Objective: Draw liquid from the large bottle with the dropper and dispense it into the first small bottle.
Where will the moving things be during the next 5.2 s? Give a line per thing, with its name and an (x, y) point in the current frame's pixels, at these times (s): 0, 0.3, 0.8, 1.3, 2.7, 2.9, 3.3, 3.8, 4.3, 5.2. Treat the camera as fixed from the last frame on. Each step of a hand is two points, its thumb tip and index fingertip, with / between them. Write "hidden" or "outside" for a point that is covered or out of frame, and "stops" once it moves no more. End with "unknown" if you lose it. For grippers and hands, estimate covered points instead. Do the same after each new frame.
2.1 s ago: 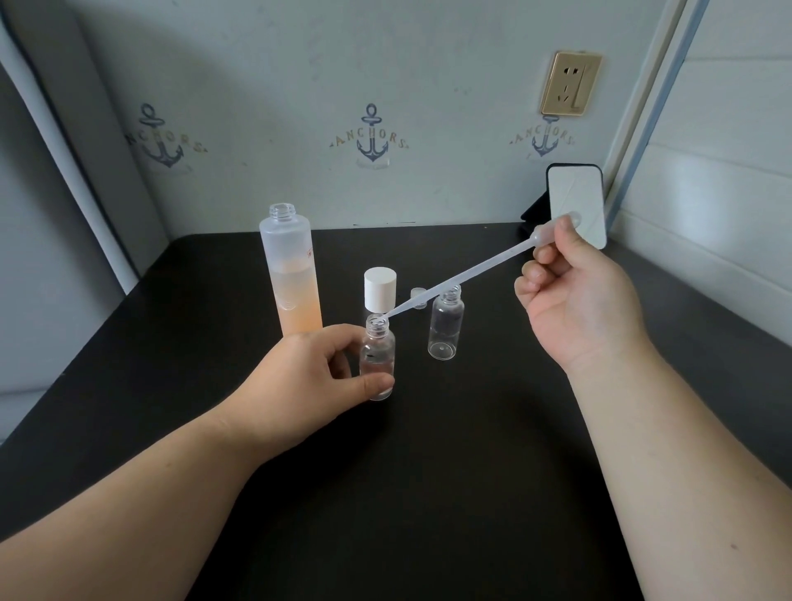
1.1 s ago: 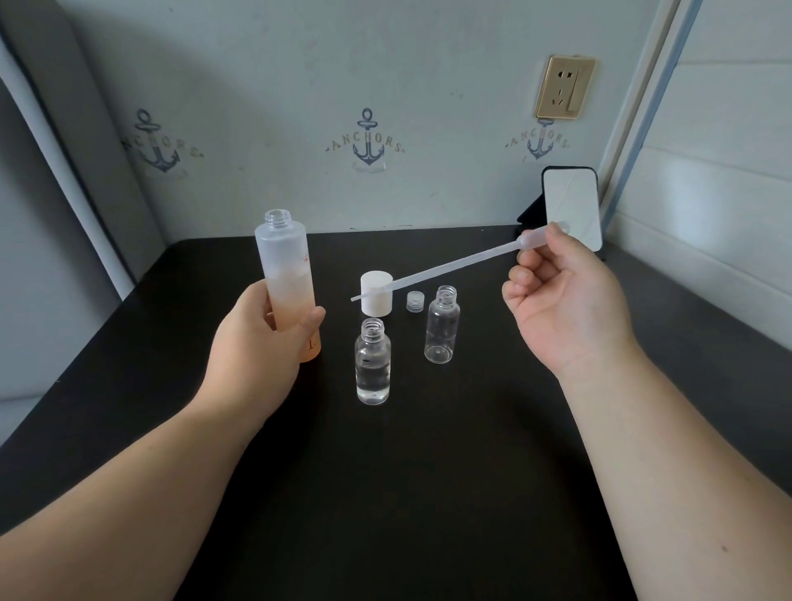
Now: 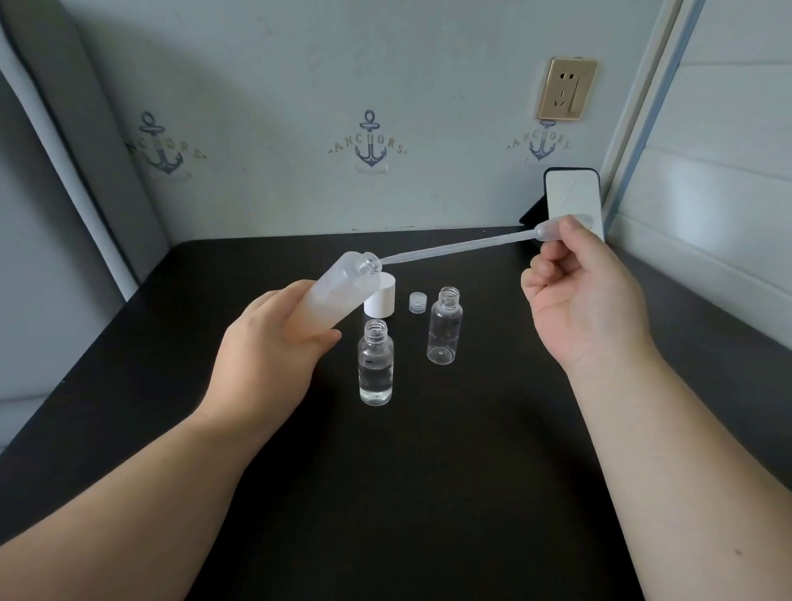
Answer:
large frosted orange bottle: (333, 297) (344, 306) (348, 309) (347, 308) (299, 288) stops
plastic dropper: (476, 244) (451, 258) (427, 274) (443, 265) (483, 269) stops
left hand: (332, 329)/(327, 291) (334, 337)/(332, 295) (336, 340)/(335, 296) (335, 336)/(331, 293) (324, 309)/(294, 280) (287, 312)/(274, 275) (312, 322)/(323, 306) (388, 385)/(383, 350) (388, 384)/(383, 355) (390, 383)/(388, 354)
right hand: (553, 225)/(543, 232) (517, 236)/(511, 240) (475, 256)/(457, 258) (508, 237)/(490, 245) (548, 227)/(534, 240) (550, 227)/(535, 239) (551, 224)/(538, 240) (551, 221)/(538, 239) (547, 226)/(544, 243) (549, 226)/(537, 243)

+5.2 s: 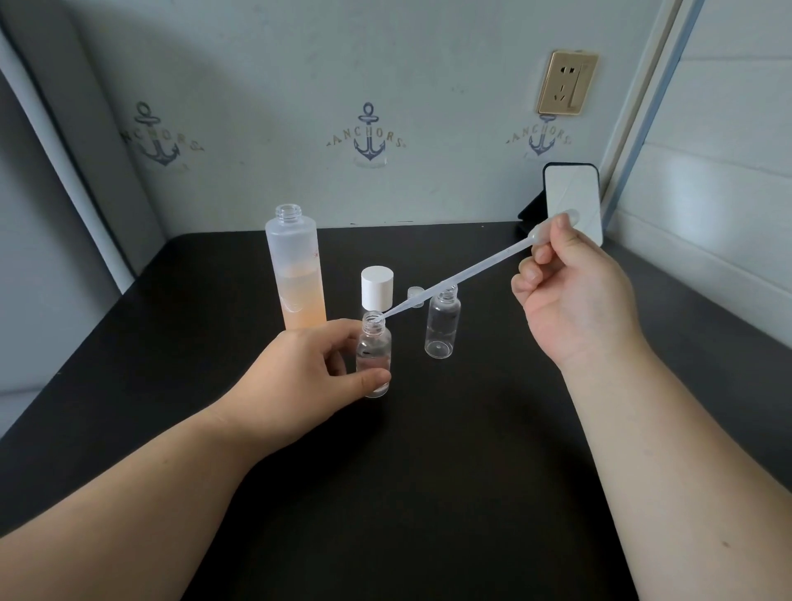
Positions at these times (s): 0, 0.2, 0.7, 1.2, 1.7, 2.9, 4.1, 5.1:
large frosted orange bottle: (297, 279) (297, 279) (297, 279) (309, 282) (326, 282) (348, 306) (315, 279) (302, 282)
plastic dropper: (481, 266) (480, 264) (474, 254) (465, 226) (467, 226) (427, 277) (489, 237) (480, 264)
left hand: (387, 376)/(386, 347) (391, 378)/(381, 344) (306, 294)/(268, 263) (329, 306)/(312, 274) (339, 315)/(330, 274) (339, 335)/(334, 284) (335, 309)/(320, 281) (279, 300)/(269, 278)
right hand: (548, 219)/(536, 236) (551, 222)/(536, 237) (550, 224)/(539, 238) (549, 219)/(531, 229) (553, 217)/(532, 226) (470, 254)/(453, 263) (566, 219)/(550, 229) (545, 225)/(535, 237)

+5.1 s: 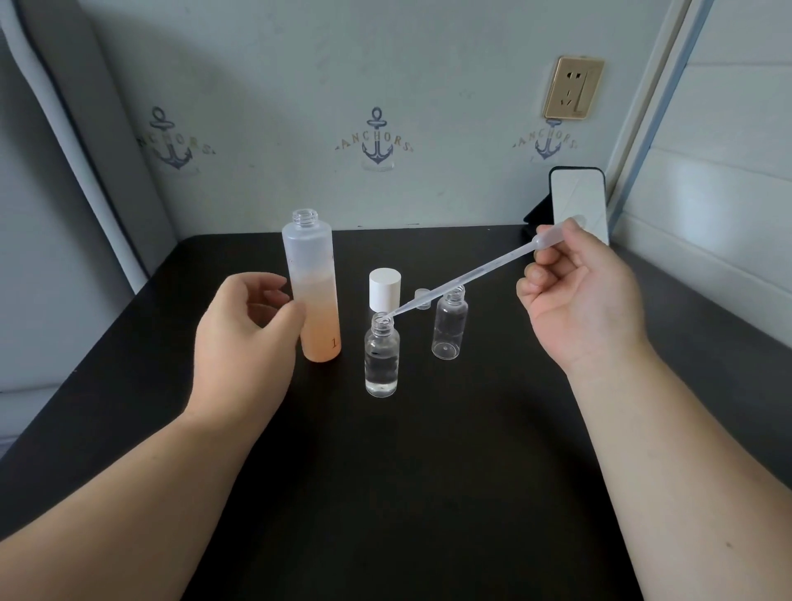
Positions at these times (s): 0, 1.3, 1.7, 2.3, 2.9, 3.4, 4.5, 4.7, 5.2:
large frosted orange bottle: (314, 286) (314, 286) (314, 286) (314, 286) (314, 286) (314, 286) (336, 288) (345, 297) (358, 304)
plastic dropper: (488, 266) (491, 267) (491, 267) (487, 270) (486, 265) (484, 255) (487, 233) (482, 245) (434, 274)
left hand: (291, 301)/(282, 279) (390, 372)/(391, 340) (388, 374)/(393, 339) (389, 371)/(393, 336) (392, 375)/(383, 345) (314, 296)/(279, 262) (340, 318)/(336, 279) (337, 326)/(337, 278) (345, 333)/(342, 282)
right hand: (552, 229)/(541, 241) (555, 223)/(550, 238) (556, 222)/(551, 235) (551, 222)/(543, 243) (551, 223)/(536, 239) (560, 223)/(542, 235) (561, 220)/(548, 227) (549, 224)/(542, 229) (475, 256)/(460, 259)

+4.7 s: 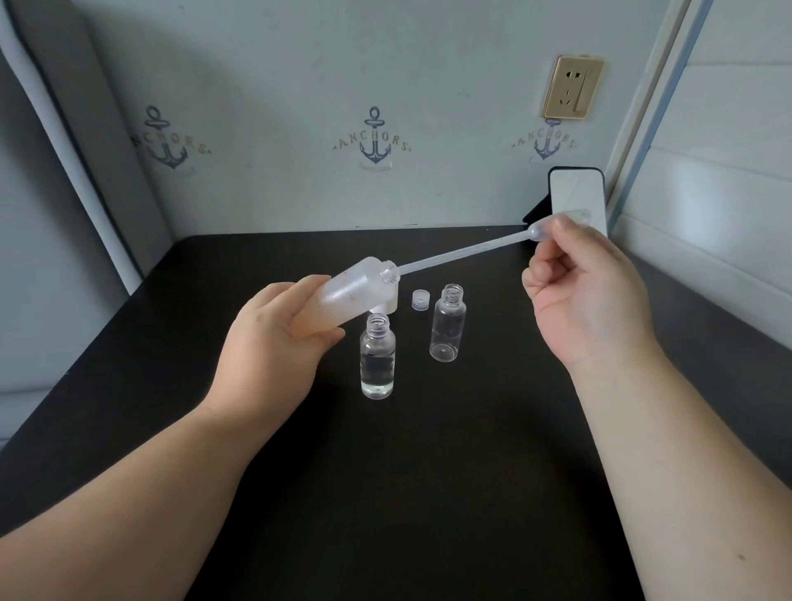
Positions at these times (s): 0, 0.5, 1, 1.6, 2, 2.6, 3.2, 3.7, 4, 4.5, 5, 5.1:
large frosted orange bottle: (342, 299) (355, 306) (349, 301) (319, 279) (309, 284) stops
plastic dropper: (480, 247) (432, 276) (448, 258) (494, 237) (495, 261) (487, 267) (487, 265) (487, 266) (487, 266) (486, 268) (488, 264) (486, 259)
left hand: (334, 328)/(333, 280) (341, 336)/(339, 283) (338, 330)/(335, 281) (336, 310)/(322, 287) (335, 307)/(303, 277) (272, 305)/(262, 269) (392, 375)/(385, 347) (393, 374)/(391, 352) (392, 376)/(391, 352) (392, 375)/(391, 353) (393, 374)/(386, 348) (395, 373)/(383, 352)
right hand: (549, 225)/(541, 231) (473, 258)/(458, 260) (508, 237)/(493, 242) (575, 220)/(561, 230) (565, 225)/(558, 238) (548, 230)/(544, 242) (553, 225)/(546, 238) (551, 226)/(549, 237) (550, 227)/(551, 237) (548, 227)/(550, 238) (554, 230)/(550, 241) (557, 231)/(552, 241)

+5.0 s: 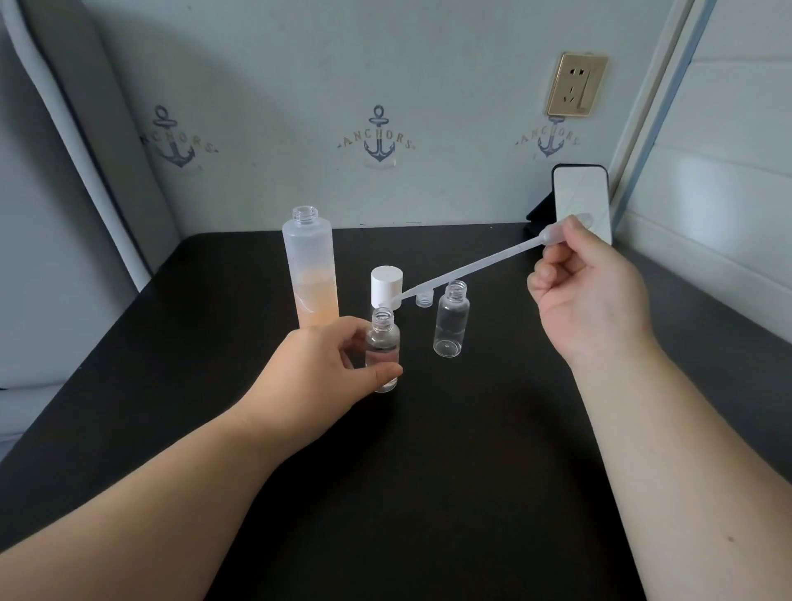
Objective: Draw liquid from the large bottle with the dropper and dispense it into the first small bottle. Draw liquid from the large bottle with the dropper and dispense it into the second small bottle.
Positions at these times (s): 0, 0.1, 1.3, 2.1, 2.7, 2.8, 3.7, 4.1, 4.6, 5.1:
large frosted orange bottle: (313, 280) (313, 280) (313, 280) (313, 280) (313, 280) (313, 280) (313, 280) (313, 280) (313, 280) (330, 281)
plastic dropper: (490, 260) (489, 255) (493, 248) (492, 247) (484, 255) (481, 258) (473, 260) (480, 275) (473, 266) (482, 248)
small clear bottle: (382, 351) (384, 350) (407, 300) (407, 293) stops
small clear bottle: (450, 320) (450, 320) (450, 320) (449, 316) (401, 331) (391, 344) (403, 357) (397, 364) stops
left hand: (397, 368)/(390, 342) (399, 367)/(387, 346) (413, 307)/(389, 302) (465, 338)/(436, 304) (416, 361)/(400, 338) (407, 373)/(394, 349) (425, 380)/(407, 358) (407, 391)/(409, 361) (316, 291)/(274, 250) (346, 308)/(334, 275)
right hand: (556, 226)/(551, 237) (560, 227)/(553, 236) (555, 255)/(544, 258) (559, 256)/(545, 258) (549, 254)/(536, 257) (544, 255)/(531, 259) (538, 254)/(520, 259) (536, 264)/(523, 270) (542, 261)/(537, 266) (556, 246)/(543, 252)

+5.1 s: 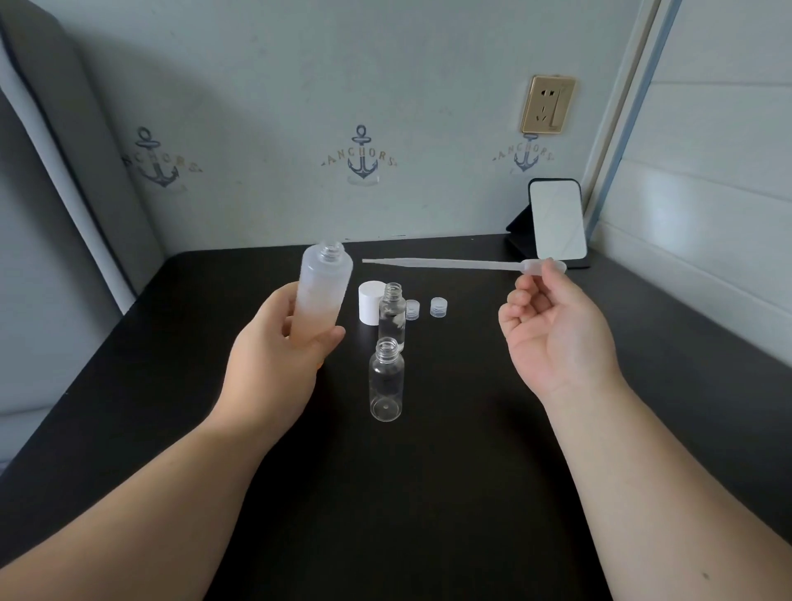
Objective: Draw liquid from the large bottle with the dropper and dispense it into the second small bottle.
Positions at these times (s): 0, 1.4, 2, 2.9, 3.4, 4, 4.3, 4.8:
large frosted orange bottle: (319, 300) (362, 329) (362, 325) (330, 303) (316, 306) stops
plastic dropper: (465, 264) (431, 307) (447, 295) (483, 269) (485, 300) stops
left hand: (336, 326)/(323, 295) (346, 355)/(346, 302) (345, 354)/(340, 299) (336, 330)/(327, 290) (341, 322)/(306, 286) (297, 319)/(281, 287) (338, 359)/(357, 340) (397, 397)/(393, 364)
right hand: (534, 261)/(522, 268) (460, 292)/(450, 298) (493, 274)/(476, 281) (550, 265)/(541, 262) (542, 269)/(533, 263) (539, 264)/(533, 260) stops

